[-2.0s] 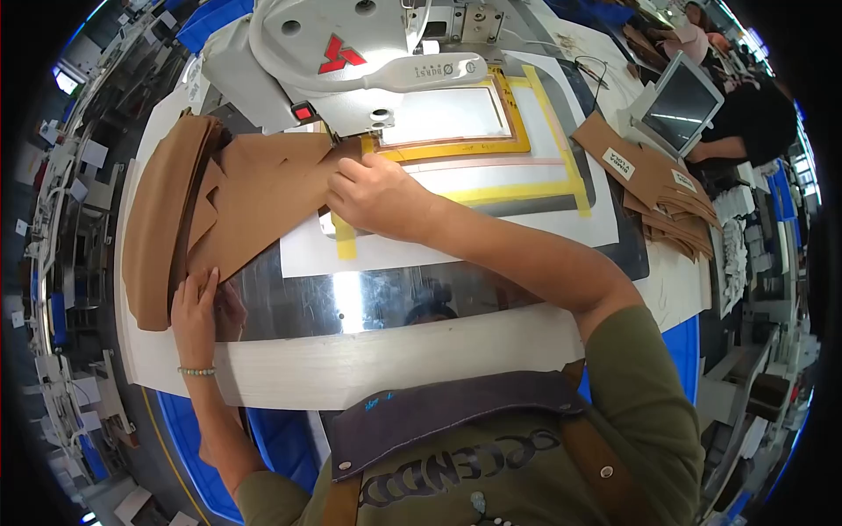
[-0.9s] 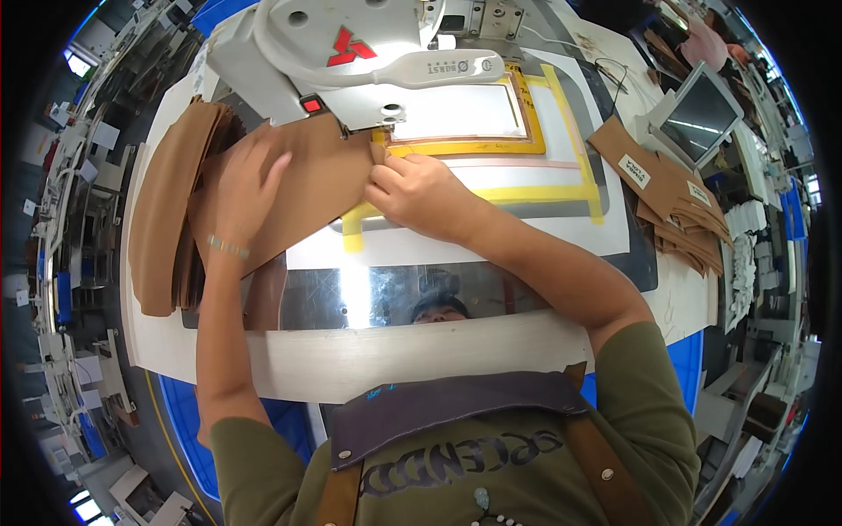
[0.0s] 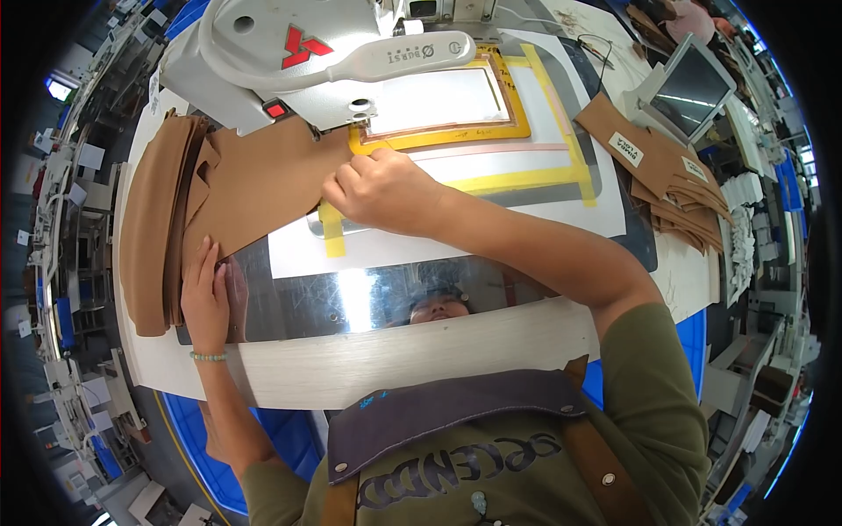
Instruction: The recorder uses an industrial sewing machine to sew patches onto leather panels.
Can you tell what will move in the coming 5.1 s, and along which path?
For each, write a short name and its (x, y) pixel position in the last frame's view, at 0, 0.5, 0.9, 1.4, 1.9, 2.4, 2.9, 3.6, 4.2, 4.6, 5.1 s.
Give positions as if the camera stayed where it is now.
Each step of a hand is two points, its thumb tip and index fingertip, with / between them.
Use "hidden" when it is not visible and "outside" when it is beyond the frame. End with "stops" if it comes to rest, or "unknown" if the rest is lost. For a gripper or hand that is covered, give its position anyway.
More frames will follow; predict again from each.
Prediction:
large brown leather panel: (267, 180) (258, 184) (274, 176) (430, 96) (430, 97) (431, 96) (415, 102) (423, 101) (429, 105) (433, 103) (426, 122)
brown patch with white label: (625, 143) (625, 143) (625, 143) (625, 143) (625, 143) (625, 143) (625, 143) (625, 143) (615, 138) (616, 147) (445, 77)
left hand: (220, 269)/(214, 244) (198, 283)/(196, 269) (210, 273)/(210, 256) (311, 174)/(325, 153) (325, 195)/(327, 160) (326, 197)/(329, 155) (328, 198)/(321, 164) (319, 202)/(314, 168) (305, 198)/(303, 165) (278, 198)/(276, 161) (300, 155)/(300, 138)
right hand: (355, 187)/(351, 183) (354, 185)/(352, 181) (394, 178)/(395, 181) (557, 144)/(557, 145) (542, 172)/(549, 137) (546, 171)/(564, 132) (554, 169)/(553, 135) (550, 173)/(550, 138) (626, 134)/(635, 126) (620, 148)/(627, 145) (457, 61)/(455, 66)

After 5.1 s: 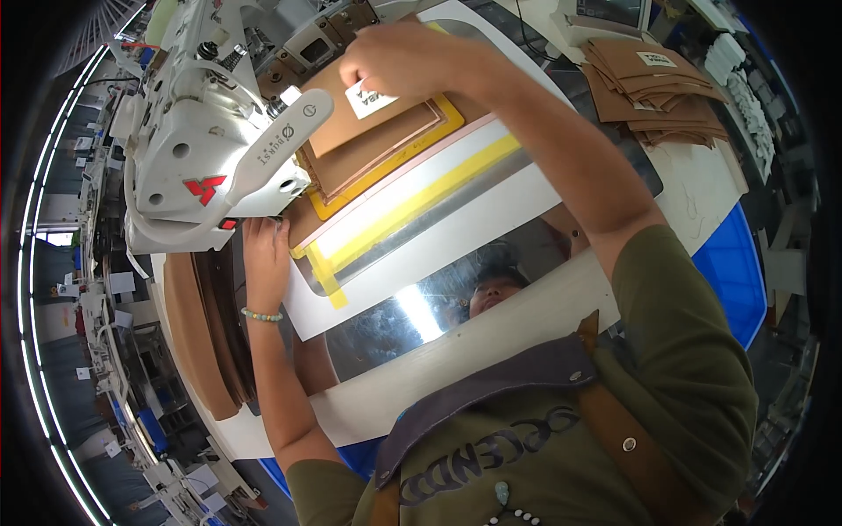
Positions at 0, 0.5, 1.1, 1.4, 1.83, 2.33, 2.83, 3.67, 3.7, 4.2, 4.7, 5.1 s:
large brown leather panel: (375, 147) (387, 144) (374, 153) (374, 139) (384, 129) (368, 116) (367, 117) (392, 178) (392, 178) (404, 180) (401, 173) (404, 172)
brown patch with white label: (364, 103) (356, 136) (355, 139) (361, 137) (372, 129) (362, 116) (361, 114) (387, 171) (387, 171) (401, 181) stops
left hand: (285, 227)/(279, 212) (306, 188)/(312, 159) (307, 178)/(308, 151) (306, 180)/(309, 153) (302, 187)/(299, 157) (294, 164)/(294, 139) (290, 163)/(292, 145) (275, 225)/(281, 213) (276, 230)/(283, 217) (323, 245)/(331, 226) (367, 234)/(371, 199) (379, 224)/(377, 188)
right hand: (367, 81)/(371, 85) (361, 126)/(352, 132) (357, 133)/(351, 135) (359, 149)/(343, 156) (373, 176)/(339, 188) (353, 172)/(333, 185) (350, 172)/(336, 186) (360, 179)/(342, 182) (361, 181)/(344, 185) (442, 143)/(418, 140) (470, 140)/(437, 126) (471, 139)/(440, 127)

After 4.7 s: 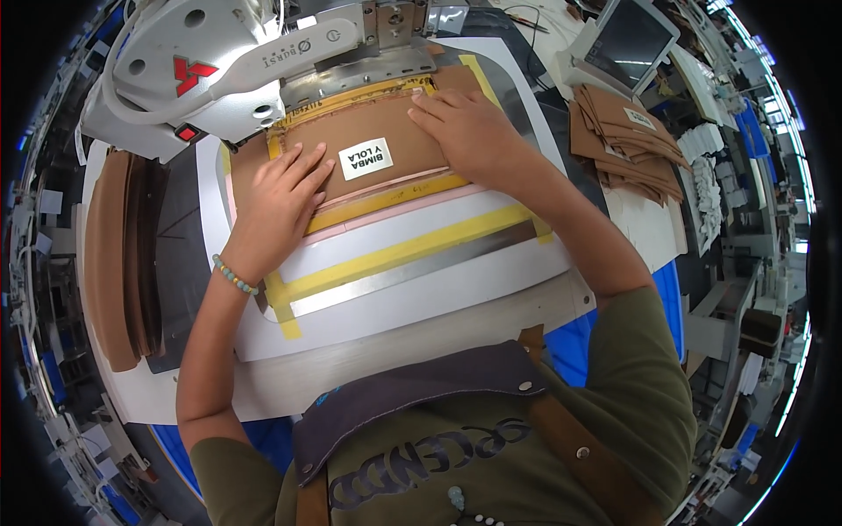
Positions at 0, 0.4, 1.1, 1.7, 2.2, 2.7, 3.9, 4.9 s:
large brown leather panel: (362, 147) (361, 147) (350, 149) (313, 166) (280, 176) (251, 192) (243, 188) (240, 151)
brown patch with white label: (363, 149) (364, 150) (354, 150) (315, 165) (281, 177) (251, 193) (246, 188) (240, 150)
left hand: (313, 196)/(329, 161) (329, 188)/(338, 151) (332, 183)/(327, 151) (340, 182)/(339, 151) (331, 181)/(328, 152) (300, 178)/(303, 153) (290, 240)/(300, 202) (287, 183)/(286, 151)
right hand: (441, 134)/(416, 111) (444, 133)/(419, 112) (431, 128)/(414, 113) (394, 140)/(371, 125) (359, 151)/(335, 137) (421, 149)/(398, 135) (331, 185)/(299, 179) (390, 149)/(356, 137)

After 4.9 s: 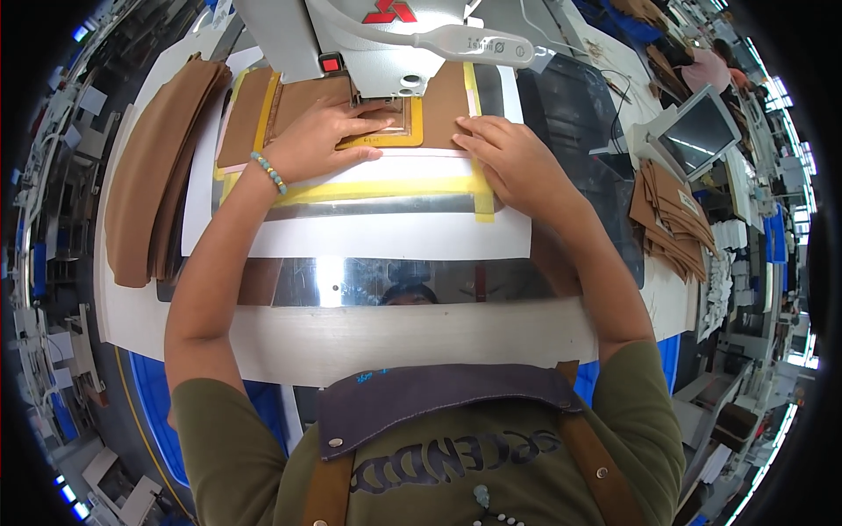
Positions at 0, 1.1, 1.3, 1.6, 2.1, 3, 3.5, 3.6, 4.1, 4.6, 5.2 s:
large brown leather panel: (342, 108) (353, 101) (350, 103) (404, 99) (462, 97) (308, 110) (136, 340) (172, 385) (201, 401) (196, 397) (182, 419)
brown patch with white label: (339, 108) (346, 100) (345, 101) (403, 96) (467, 96) (319, 116) (144, 364) (183, 395) (203, 409) (200, 410) (190, 426)
left hand: (377, 156)/(383, 127) (232, 130)/(233, 107) (235, 131)/(236, 107) (279, 121)/(279, 100) (343, 114)/(342, 107) (234, 98)/(237, 62) (141, 440)/(115, 428) (191, 458)/(165, 451) (213, 465)/(196, 473) (205, 386)/(178, 385) (153, 299)/(138, 283)
right hand: (486, 161)/(460, 139) (498, 150)/(479, 135) (477, 173)/(459, 161) (442, 214)/(426, 204) (439, 222)/(427, 215) (458, 207)/(438, 202) (455, 197)/(440, 191) (456, 198)/(440, 191) (459, 197)/(436, 186) (461, 197)/(436, 185) (488, 184)/(466, 173)

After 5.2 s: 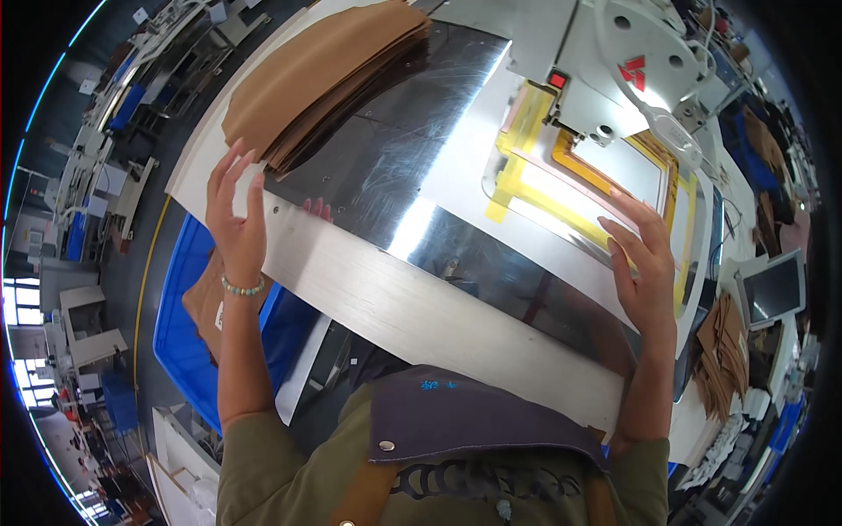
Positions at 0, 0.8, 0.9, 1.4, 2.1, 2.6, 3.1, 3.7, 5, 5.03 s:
left hand: (258, 176)/(252, 153) (549, 318)/(581, 318) (546, 328)/(581, 328) (536, 258)/(558, 262) (535, 244)/(552, 249) (540, 284)/(561, 283) (540, 267)/(565, 272) (536, 251)/(559, 255) (541, 265)/(565, 266) (541, 265)/(565, 266)
right hand: (617, 243)/(606, 224) (743, 371)/(749, 360) (754, 393)/(760, 384) (678, 481)/(680, 480) (616, 438)/(612, 436) (612, 437)/(604, 437) (613, 408)/(598, 415) (616, 400)/(604, 407) (637, 447)/(636, 442) (645, 454)/(643, 449)

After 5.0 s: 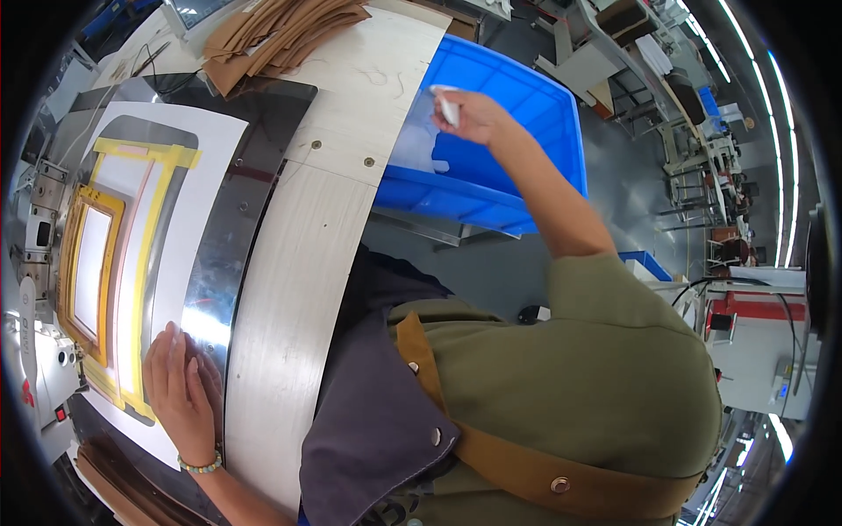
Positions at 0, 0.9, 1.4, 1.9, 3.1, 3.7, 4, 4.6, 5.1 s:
bunch of white strips: (449, 109) (143, 327) (152, 309) (152, 311) (150, 301) (153, 309) (154, 303) (151, 296) (147, 308)
left hand: (183, 366)/(175, 337) (165, 372)/(107, 345) (162, 362)/(128, 346) (162, 366)/(141, 359) (160, 362)/(139, 359) (163, 362)/(134, 356) (173, 344)/(130, 313) (164, 342)/(139, 317) (157, 357)/(135, 332)
right hand: (430, 90)/(425, 92) (147, 324)/(153, 307) (172, 272)/(145, 255) (172, 261)/(151, 250) (169, 251)/(159, 224) (170, 256)/(162, 239) (175, 262)/(164, 256) (166, 255)/(153, 257) (163, 261)/(146, 273)

